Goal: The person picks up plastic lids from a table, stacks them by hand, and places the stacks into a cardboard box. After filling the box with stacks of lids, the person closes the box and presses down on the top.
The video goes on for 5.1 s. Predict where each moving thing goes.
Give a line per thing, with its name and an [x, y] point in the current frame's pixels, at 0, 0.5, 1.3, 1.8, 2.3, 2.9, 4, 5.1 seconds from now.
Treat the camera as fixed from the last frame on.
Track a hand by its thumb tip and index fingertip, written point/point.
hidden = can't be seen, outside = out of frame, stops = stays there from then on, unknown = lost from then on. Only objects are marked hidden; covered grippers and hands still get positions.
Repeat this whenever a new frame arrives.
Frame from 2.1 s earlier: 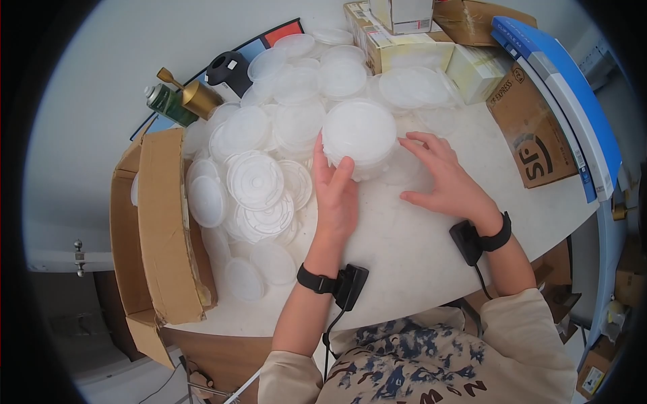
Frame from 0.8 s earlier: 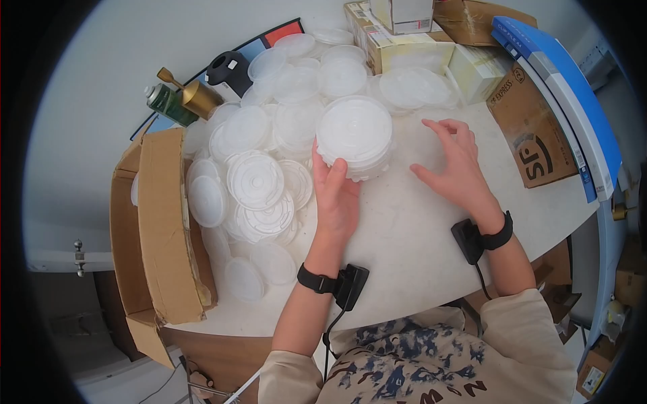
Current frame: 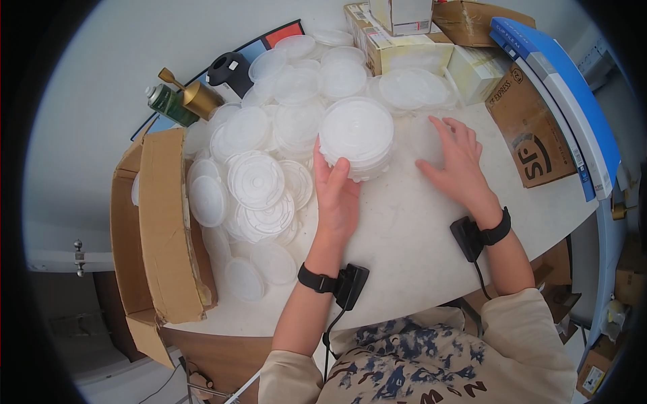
stack of translucent plastic lids: hidden [368, 139] [383, 151] [390, 152] [392, 152] [392, 152] hidden hidden
translucent round plastic lid: [429, 138] [431, 124] [407, 144] [403, 145] [401, 145] [399, 148] hidden hidden
right hand: [425, 163]/[435, 119] [416, 157]/[439, 97] [406, 183]/[414, 119] [406, 184]/[406, 130] [408, 177]/[406, 132] [405, 181]/[405, 129] [455, 116]/[466, 90] [458, 115]/[456, 97]

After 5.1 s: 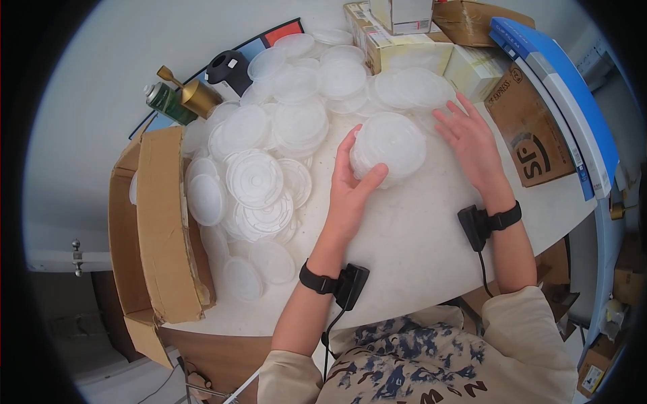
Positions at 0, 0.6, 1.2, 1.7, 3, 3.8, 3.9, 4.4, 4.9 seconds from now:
stack of translucent plastic lids: hidden [389, 148] [368, 146] [371, 148] [373, 148] [368, 146] [371, 146] [390, 155] [390, 156]
translucent round plastic lid: hidden [392, 143] [362, 130] hidden hidden hidden hidden hidden hidden
translucent round plastic lid: [409, 88] [406, 88] [404, 88] [405, 88] [424, 106] [429, 107] [436, 109] [416, 136] [411, 146]
right hand: [457, 114]/[455, 96] [469, 108]/[447, 94] [470, 109]/[440, 93] [471, 109]/[440, 93] [450, 120]/[439, 105] [458, 113]/[444, 105] [460, 112]/[446, 105] [443, 131]/[430, 115] [424, 157]/[423, 103]

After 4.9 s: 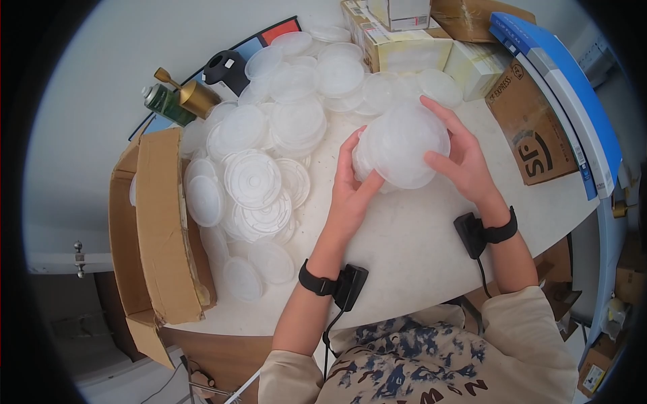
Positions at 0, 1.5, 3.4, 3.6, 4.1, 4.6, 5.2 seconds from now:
right hand: [423, 156]/[422, 100] [413, 187]/[410, 121] [418, 174]/[419, 106] [418, 173]/[419, 107] [414, 189]/[405, 124] [414, 198]/[404, 124] [416, 191]/[408, 122]

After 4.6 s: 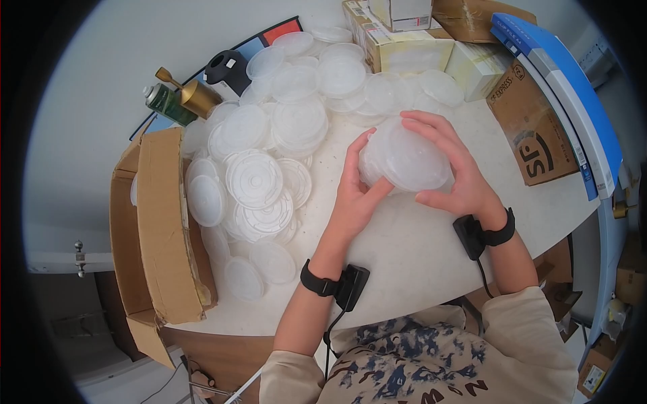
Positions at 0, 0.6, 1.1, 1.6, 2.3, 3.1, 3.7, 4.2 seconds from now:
stack of translucent plastic lids: [390, 158] [390, 158] [391, 158] [391, 158] [394, 157] [397, 155] stops
translucent round plastic lid: [410, 154] [413, 152] [417, 148] [417, 152] [451, 129] [449, 134] [410, 158] [404, 151]
translucent round plastic lid: hidden hidden hidden hidden [455, 125] [474, 98] [451, 119] [456, 115]
right hand: [416, 199]/[406, 125] [418, 191]/[410, 123] [421, 184]/[420, 116] [415, 193]/[417, 130] [432, 166]/[455, 110] [483, 118]/[470, 91] [439, 130]/[441, 104] [447, 130]/[459, 95]

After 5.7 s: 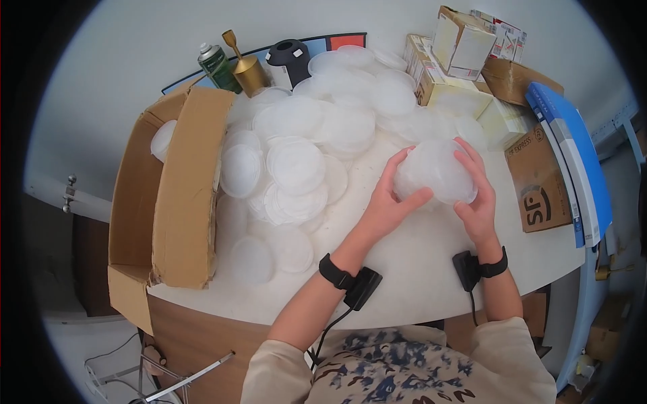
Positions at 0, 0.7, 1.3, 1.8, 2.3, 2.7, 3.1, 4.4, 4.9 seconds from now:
stack of translucent plastic lids: [423, 176] [422, 174] [416, 162] [415, 162] [411, 155] [411, 156] [406, 160] [405, 155] [183, 72]
translucent round plastic lid: [448, 172] [448, 172] [476, 174] [435, 159] [441, 93] [414, 155] [406, 159] [406, 150] [159, 56]
left hand: [431, 191]/[413, 147] [425, 188]/[411, 146] [419, 186]/[395, 141] [416, 193]/[389, 141] [417, 184]/[388, 139] [418, 183]/[386, 137] [419, 183]/[386, 137] [423, 176]/[382, 135] [130, 108]/[162, 74]
right hand: [451, 204]/[453, 154] [439, 203]/[449, 151] [463, 187]/[459, 161] [444, 132]/[436, 121] [447, 120]/[436, 87] [438, 204]/[415, 135] [426, 195]/[411, 123] [414, 195]/[387, 116] [194, 176]/[175, 7]

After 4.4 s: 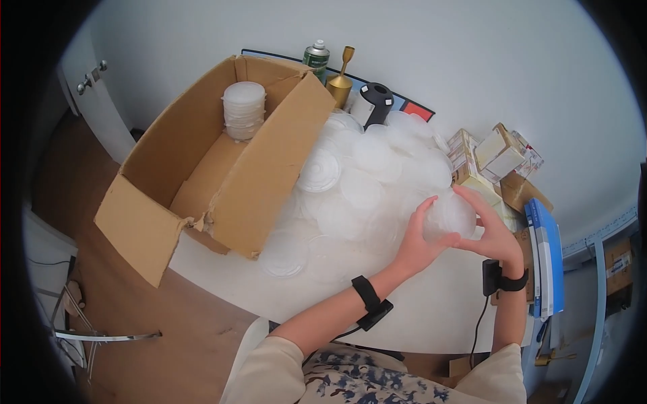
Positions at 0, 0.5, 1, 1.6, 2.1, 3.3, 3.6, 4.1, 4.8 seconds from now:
stack of translucent plastic lids: [449, 218] [429, 97] [220, 97] [229, 146] [216, 143] [227, 132] stops
translucent round plastic lid: [453, 215] [453, 88] hidden hidden hidden hidden hidden hidden hidden
clear round plastic lid: [282, 252] [282, 252] [282, 252] [282, 252] [282, 252] [282, 252] [282, 252] [302, 259] [364, 266]
clear ridged plastic lid: [332, 257] [332, 257] [332, 257] [332, 257] [332, 257] [332, 257] [332, 257] [332, 257] [354, 264]
left hand: [453, 237]/[433, 199] [463, 113]/[393, 70] [233, 78]/[223, 76] [224, 145]/[241, 127] [220, 126]/[208, 106] [348, 288]/[365, 243] [299, 289]/[309, 230] [317, 284]/[320, 231] [357, 289]/[352, 224]
right hand: [453, 246]/[455, 189] [426, 170]/[459, 60] [340, 149]/[356, 58] [449, 229]/[451, 171] [414, 213]/[405, 162] [392, 251]/[382, 206] [388, 279]/[373, 228] [401, 268]/[392, 224] [402, 289]/[396, 255]

